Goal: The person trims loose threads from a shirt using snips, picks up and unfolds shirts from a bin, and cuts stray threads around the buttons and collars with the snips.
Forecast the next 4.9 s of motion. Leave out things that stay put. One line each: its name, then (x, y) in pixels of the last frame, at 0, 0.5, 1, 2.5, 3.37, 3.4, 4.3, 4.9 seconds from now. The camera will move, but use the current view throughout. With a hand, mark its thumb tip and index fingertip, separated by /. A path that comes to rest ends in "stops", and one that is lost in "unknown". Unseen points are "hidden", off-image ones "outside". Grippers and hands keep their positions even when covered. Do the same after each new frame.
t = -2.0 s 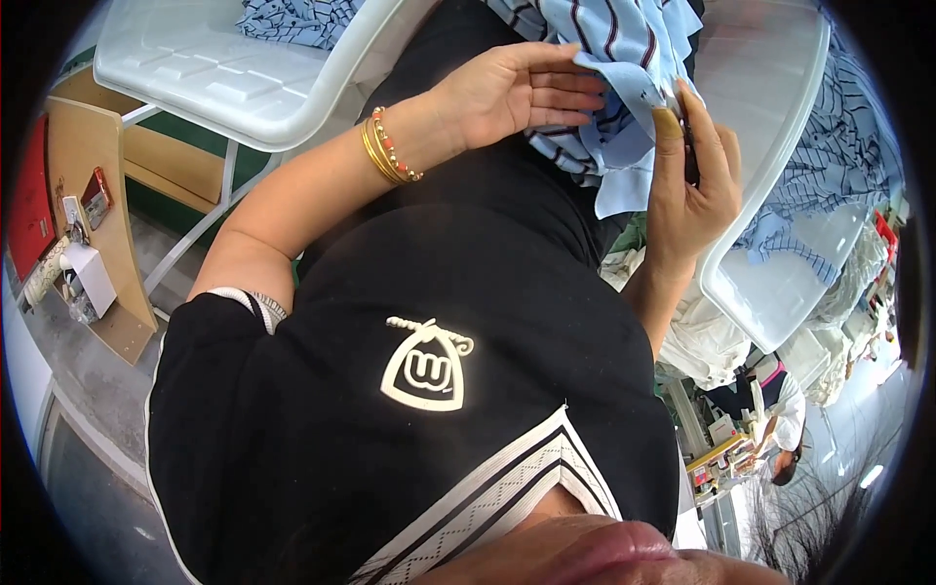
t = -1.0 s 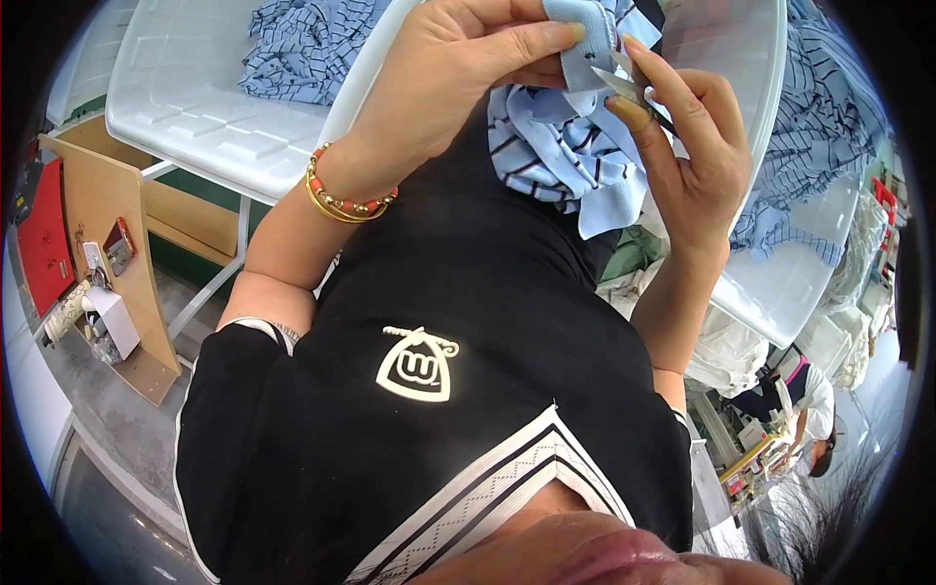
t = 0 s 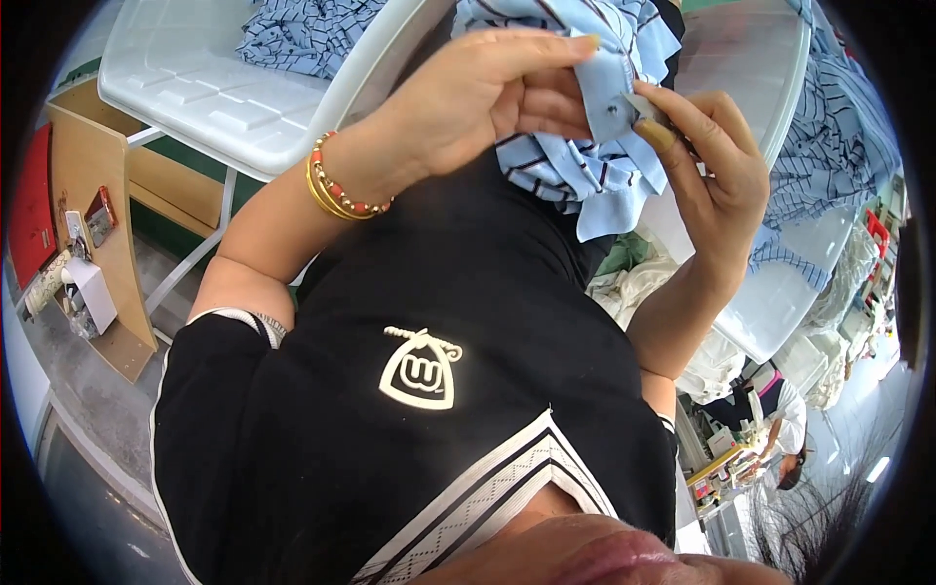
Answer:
metal thread snips: (654, 117) (665, 119) (640, 13) (651, 134) (631, 105) (631, 105) (662, 115) hidden
blue striped shirt: (585, 117) (575, 112) (584, 112) (596, 149) (585, 127) (586, 127) (589, 118) (711, 116)
left hand: (574, 44)/(612, 65) (565, 68)/(602, 66) (579, 112)/(607, 105) (613, 124)/(617, 136) (584, 113)/(608, 102) (584, 113)/(607, 101) (593, 127)/(611, 105) (563, 81)/(560, 36)
right hand: (642, 130)/(644, 88) (633, 132)/(644, 78) (595, 9)/(619, 41) (637, 149)/(642, 103) (624, 125)/(625, 83) (623, 124)/(624, 82) (631, 133)/(644, 92) (889, 235)/(893, 207)

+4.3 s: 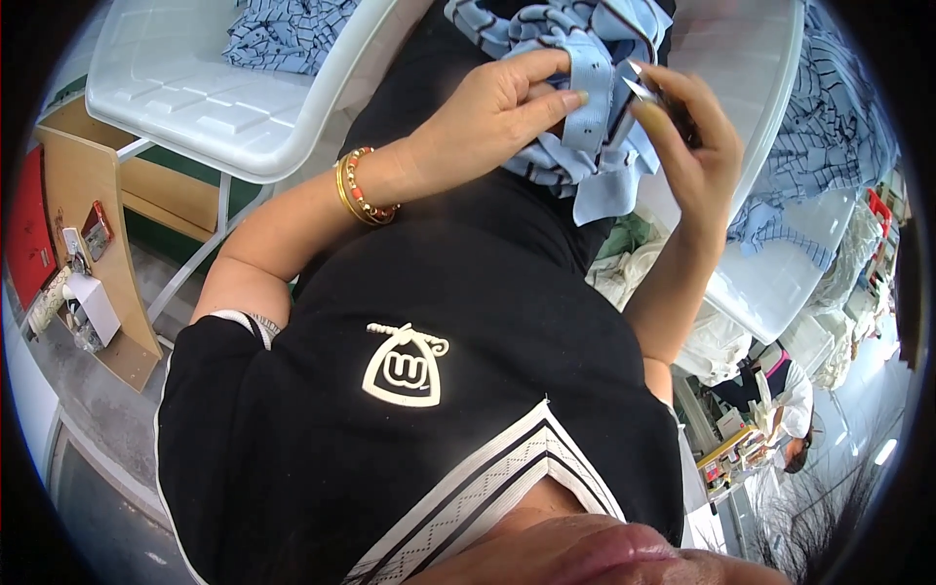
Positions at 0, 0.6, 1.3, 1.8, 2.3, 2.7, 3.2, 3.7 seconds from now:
blue striped shirt: (578, 102) (714, 97) (799, 195) (758, 167) (772, 61) hidden (805, 220) (815, 346)
left hand: (581, 111)/(600, 88) (550, 66)/(543, 20) (735, 159)/(719, 151) (626, 125)/(642, 135) outside unknown

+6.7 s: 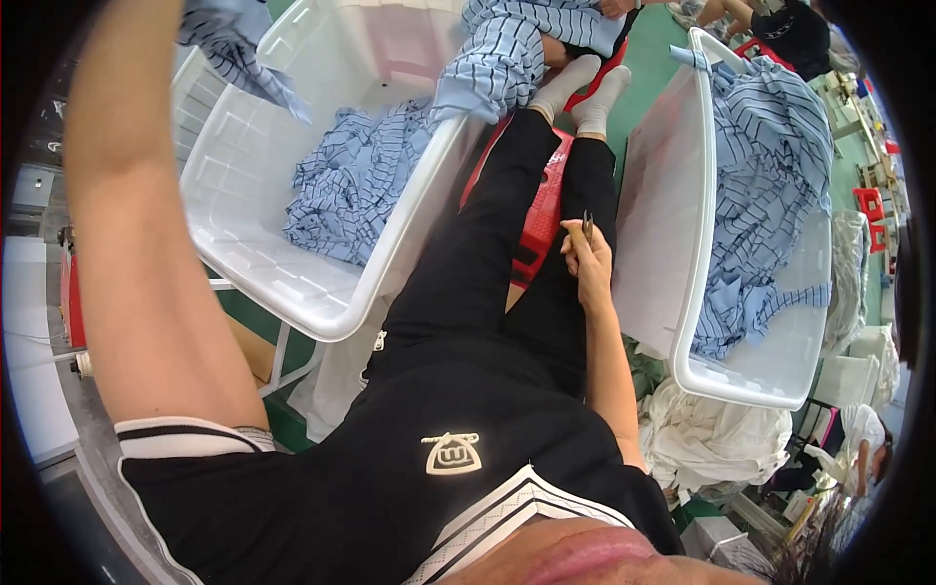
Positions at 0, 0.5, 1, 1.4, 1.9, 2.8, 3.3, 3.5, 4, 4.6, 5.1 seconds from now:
metal thread snips: (588, 231) (589, 241) (591, 237) (595, 236) (598, 236) (597, 229) (568, 200) (539, 177) (483, 159) (426, 147) (428, 146)
blue striped shirt: hidden (537, 55) (507, 87) stops
large translucent white plastic bin: (329, 161) (329, 161) (329, 161) (329, 161) (329, 161) (329, 161) (329, 161) (325, 269) (334, 262) (328, 239) (339, 202)
right hand: (576, 226)/(564, 225) (574, 241)/(562, 244) (583, 231)/(567, 236) (588, 227)/(569, 230) (590, 227)/(570, 233) (585, 223)/(565, 231) (558, 198)/(539, 205) (524, 179)/(509, 188) (466, 161)/(464, 159) (430, 146)/(427, 136) (432, 148)/(429, 136)

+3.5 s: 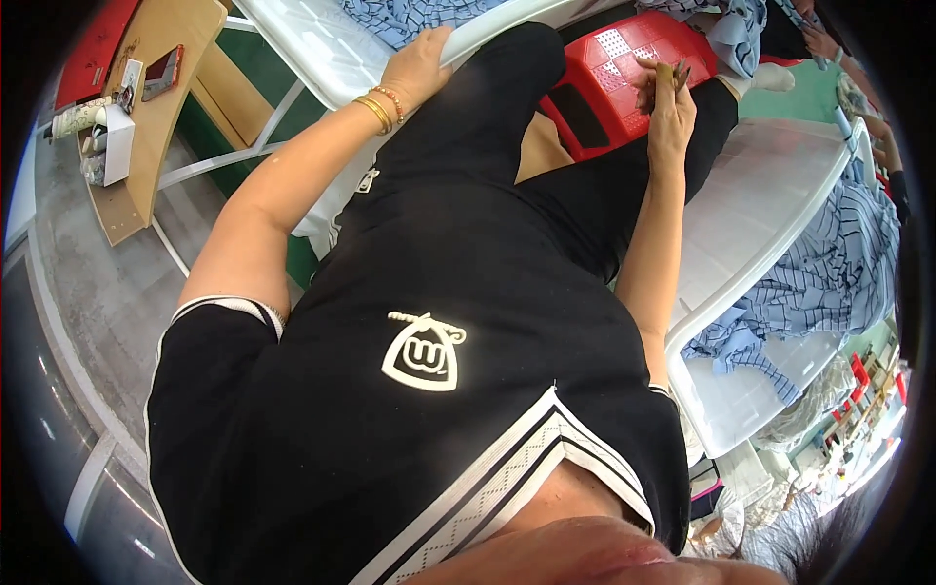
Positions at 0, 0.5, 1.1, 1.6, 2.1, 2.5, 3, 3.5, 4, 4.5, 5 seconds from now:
metal thread snips: (679, 78) (627, 19) outside outside outside outside outside outside outside outside outside
blue striped shirt: hidden hidden hidden (465, 39) (465, 39) (465, 39) (462, 41) outside outside (585, 35) (555, 54)
large translucent white plastic bin: (373, 32) (392, 23) outside outside outside outside outside outside outside stops
left hand: (450, 63)/(447, 36) (443, 72)/(443, 37) (461, 78)/(457, 43) (453, 48)/(428, 39) (481, 48)/(433, 43) (478, 45)/(429, 30) (458, 46)/(442, 33) outside unknown
right hand: (664, 67)/(639, 62) (609, 8)/(606, 6) outside outside outside outside outside outside (759, 26)/(764, 10) (824, 106)/(828, 94) outside

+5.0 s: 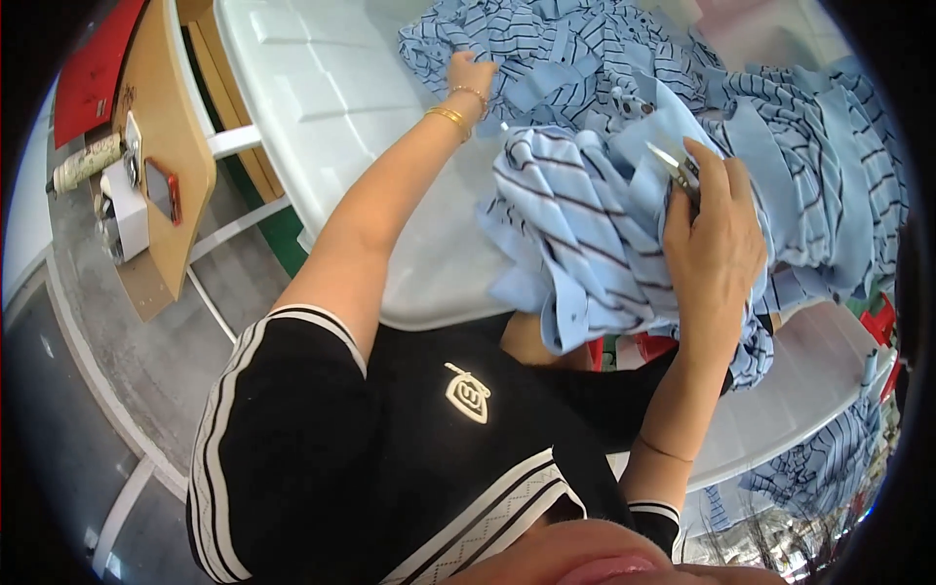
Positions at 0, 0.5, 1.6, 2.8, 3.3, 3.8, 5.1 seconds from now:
metal thread snips: (679, 170) (625, 165) (617, 172) (605, 173) (615, 146) hidden (702, 539)
blue striped shirt: (614, 241) (614, 241) (614, 241) (614, 241) (651, 230) (658, 240) outside
bunch of blue striped shirts: (526, 61) (526, 61) (515, 74) (517, 74) (549, 53) (580, 41) (614, 577)
left hand: (501, 61)/(483, 51) (518, 80)/(477, 35) (498, 110)/(494, 92) (542, 109)/(569, 99) (526, 116)/(531, 106) (506, 84)/(519, 64) outside
right hand: (693, 193)/(695, 155) (639, 184)/(646, 149) (636, 198)/(642, 157) (626, 192)/(631, 162) (642, 189)/(644, 170) (628, 128)/(634, 121) (711, 531)/(723, 532)

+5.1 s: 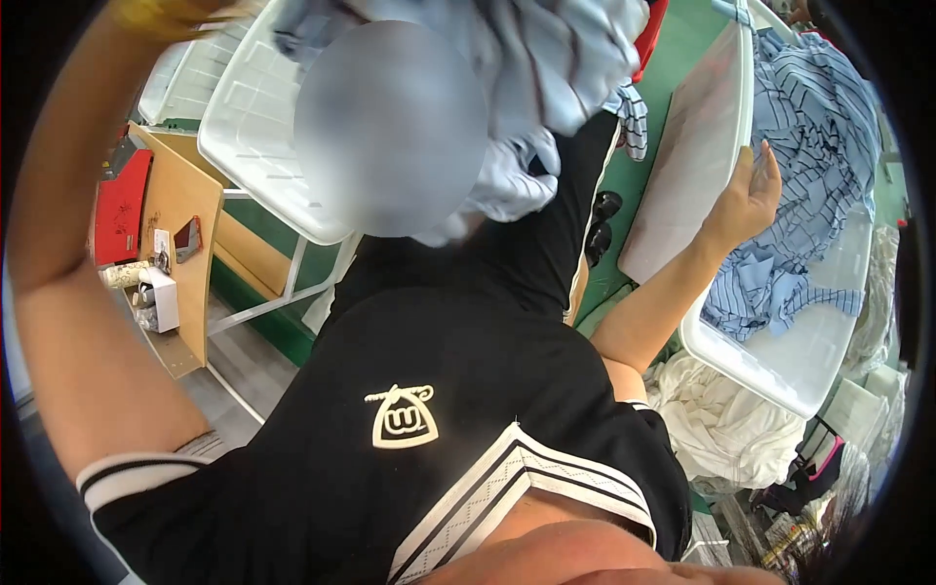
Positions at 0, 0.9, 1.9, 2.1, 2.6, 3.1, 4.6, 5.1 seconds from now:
metal thread snips: (760, 170) (601, 106) (617, 152) (614, 150) (610, 143) (616, 145) (713, 241) (715, 233)
blue striped shirt: (512, 168) (534, 267) stops
bunch of blue striped shirts: (468, 73) (460, 93) (485, 108) (484, 109) (488, 103) (487, 108) (487, 113) (490, 115)
left hand: outside (481, 45)/(479, 14) (447, 43)/(427, 43) (448, 46)/(428, 40) (426, 50)/(429, 28) (453, 37)/(418, 37) (467, 60)/(433, 57) (435, 76)/(445, 54)
right hand: (741, 143)/(756, 137) (582, 110)/(591, 96) (587, 155)/(594, 138) (586, 154)/(592, 137) (581, 152)/(590, 136) (584, 154)/(594, 135) (687, 231)/(720, 224) (690, 224)/(718, 212)

